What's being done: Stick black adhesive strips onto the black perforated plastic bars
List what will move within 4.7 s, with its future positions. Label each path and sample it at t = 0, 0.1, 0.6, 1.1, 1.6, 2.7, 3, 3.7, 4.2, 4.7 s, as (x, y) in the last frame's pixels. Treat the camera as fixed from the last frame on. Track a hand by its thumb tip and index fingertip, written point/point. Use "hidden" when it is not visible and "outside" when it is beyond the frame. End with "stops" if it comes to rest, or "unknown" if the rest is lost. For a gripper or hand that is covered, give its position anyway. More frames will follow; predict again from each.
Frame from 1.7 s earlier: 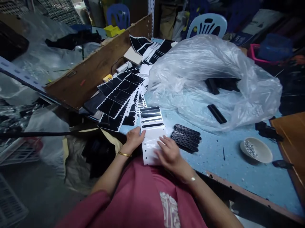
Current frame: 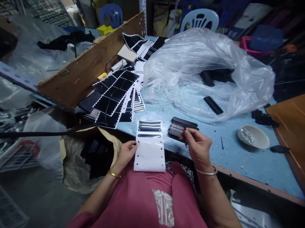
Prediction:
black adhesive strip: (185, 136) (185, 142) (180, 144) (187, 138) (182, 141) (177, 138) (177, 137) (178, 137) stops
left hand: (138, 145)/(138, 143) (137, 142)/(135, 140) (178, 138)/(172, 142) (169, 133)/(169, 130) (169, 138)/(172, 132) (170, 137)/(172, 135) (170, 137)/(172, 134) (172, 133)/(172, 135) stops
right hand: (185, 131)/(184, 130) (185, 141)/(184, 140) (189, 150)/(187, 144) (199, 143)/(197, 141) (194, 146)/(192, 143) (186, 141)/(184, 139) stops

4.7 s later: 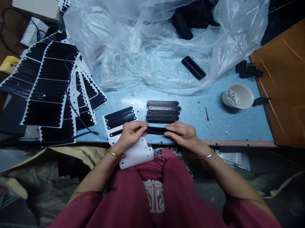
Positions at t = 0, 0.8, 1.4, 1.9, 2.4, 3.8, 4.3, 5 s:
white backing sheet with black strips: (127, 138) (127, 138) (127, 138) (127, 138) (126, 142) (125, 145) (126, 139) (126, 139)
black adhesive strip: (156, 130) (162, 130) (161, 129) (163, 130) (159, 131) stops
black adhesive strip: (122, 131) (122, 131) (122, 131) (122, 131) (122, 131) (164, 150) (156, 154) (173, 125)
black perforated plastic bar: (156, 132) (162, 132) (161, 131) (163, 131) (160, 131) stops
left hand: (149, 128)/(149, 129) (150, 133)/(151, 127) (155, 135)/(161, 130) (156, 135)/(161, 130) (105, 149)/(109, 151) (105, 150)/(98, 146) (154, 147)/(149, 153) (141, 124)/(140, 123)
right hand: (166, 134)/(163, 130) (180, 135)/(181, 129) (162, 128)/(171, 129) (189, 128)/(186, 121) (120, 145)/(112, 141) (166, 149)/(158, 150) (160, 160)/(157, 155) (183, 131)/(181, 128)

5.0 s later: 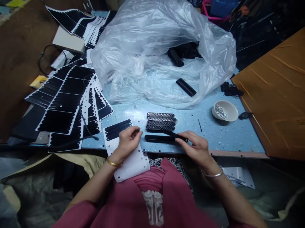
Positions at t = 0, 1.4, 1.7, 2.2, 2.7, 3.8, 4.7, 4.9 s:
black adhesive strip: (169, 134) (156, 129) (156, 131) (156, 131) (155, 131) (155, 130) (159, 130) (160, 130)
left hand: (142, 132)/(141, 131) (146, 132)/(148, 129) stops
right hand: (177, 138)/(176, 136) (165, 134)/(162, 131) (164, 133)/(161, 131) (164, 133)/(161, 131) (163, 133)/(161, 131) (164, 134)/(161, 130) (171, 132)/(168, 128) (182, 130)/(179, 129)

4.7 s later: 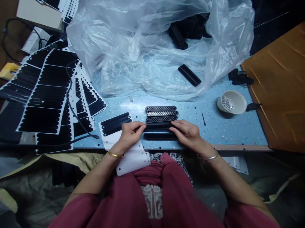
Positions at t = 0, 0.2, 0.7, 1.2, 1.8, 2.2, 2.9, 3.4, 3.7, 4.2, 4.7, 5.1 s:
white backing sheet with black strips: (123, 144) (123, 144) (123, 144) (125, 147) (128, 159) (131, 159) (127, 147) stops
black adhesive strip: (117, 129) (117, 129) (117, 129) (117, 129) (117, 129) (128, 143) (155, 140) (161, 131) (161, 121) (160, 114) (161, 120) (160, 122)
left hand: (144, 126)/(147, 126) (144, 126)/(147, 126) (148, 127)/(148, 131) (104, 156)/(106, 164) (104, 170)/(107, 170) (112, 165)/(117, 164) (131, 151)/(130, 149) (153, 134)/(149, 137) (147, 123)/(147, 122) (148, 118)/(149, 114) (146, 123)/(149, 120) (145, 123)/(150, 120)
right hand: (173, 128)/(170, 125) (185, 126)/(181, 125) (176, 125)/(177, 133) (121, 153)/(110, 150) (113, 165)/(108, 158) (116, 160)/(113, 159) (155, 149)/(154, 146) (175, 140)/(170, 134) (180, 129)/(176, 127) (176, 117)/(176, 116) (173, 122)/(171, 120) (171, 122)/(169, 121)

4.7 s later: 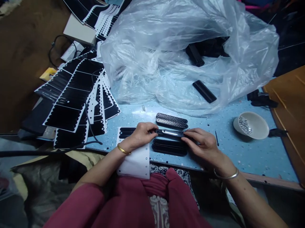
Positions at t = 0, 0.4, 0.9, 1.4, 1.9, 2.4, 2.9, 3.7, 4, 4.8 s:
white backing sheet with black strips: (133, 153) (133, 153) (133, 153) (133, 153) (133, 153) (133, 153) (133, 153) (133, 153) (133, 153) (115, 160)
black adhesive strip: (132, 133) (132, 133) (132, 133) (132, 133) (132, 133) (132, 133) (132, 133) (132, 133) (132, 133) (117, 149)
left hand: (156, 133)/(159, 131) (156, 134)/(160, 131) (157, 135)/(160, 133) (156, 134)/(159, 132) (157, 134)/(159, 132) (158, 131)/(159, 133) (159, 131)/(159, 133) (159, 132)/(159, 133) (154, 133)/(157, 132) (94, 147)/(94, 144)
right hand: (184, 137)/(182, 135) (182, 137)/(180, 136) (178, 137)/(176, 134) (178, 137)/(175, 135) (178, 137)/(175, 135) (178, 136)/(176, 135) (179, 137)/(177, 133) (182, 132)/(186, 134) (188, 133)/(183, 135) (126, 160)/(121, 156)

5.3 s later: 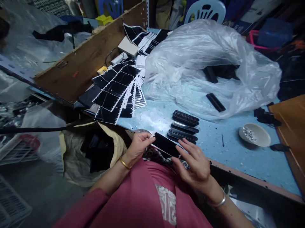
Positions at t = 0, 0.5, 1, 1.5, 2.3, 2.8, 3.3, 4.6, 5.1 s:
white backing sheet with black strips: (164, 146) (181, 158) (193, 171) (193, 184) (176, 157) stops
black adhesive strip: (165, 146) (185, 158) (195, 169) (281, 203) (190, 125) (188, 122) (187, 120) (181, 122) (181, 123)
left hand: (158, 139)/(155, 142) (184, 157)/(181, 160) (208, 179)/(201, 182) (181, 174)/(177, 175) (198, 121)/(190, 125) (191, 114)/(185, 118) (175, 118)/(176, 115) (175, 119)/(177, 118) (175, 119)/(177, 118)
right hand: (174, 158)/(175, 147) (185, 163)/(183, 153) (202, 176)/(192, 180) outside/(304, 222) (192, 125)/(191, 124) (199, 121)/(195, 119) (200, 120)/(198, 119) (191, 121)/(189, 121) (191, 121)/(189, 123)

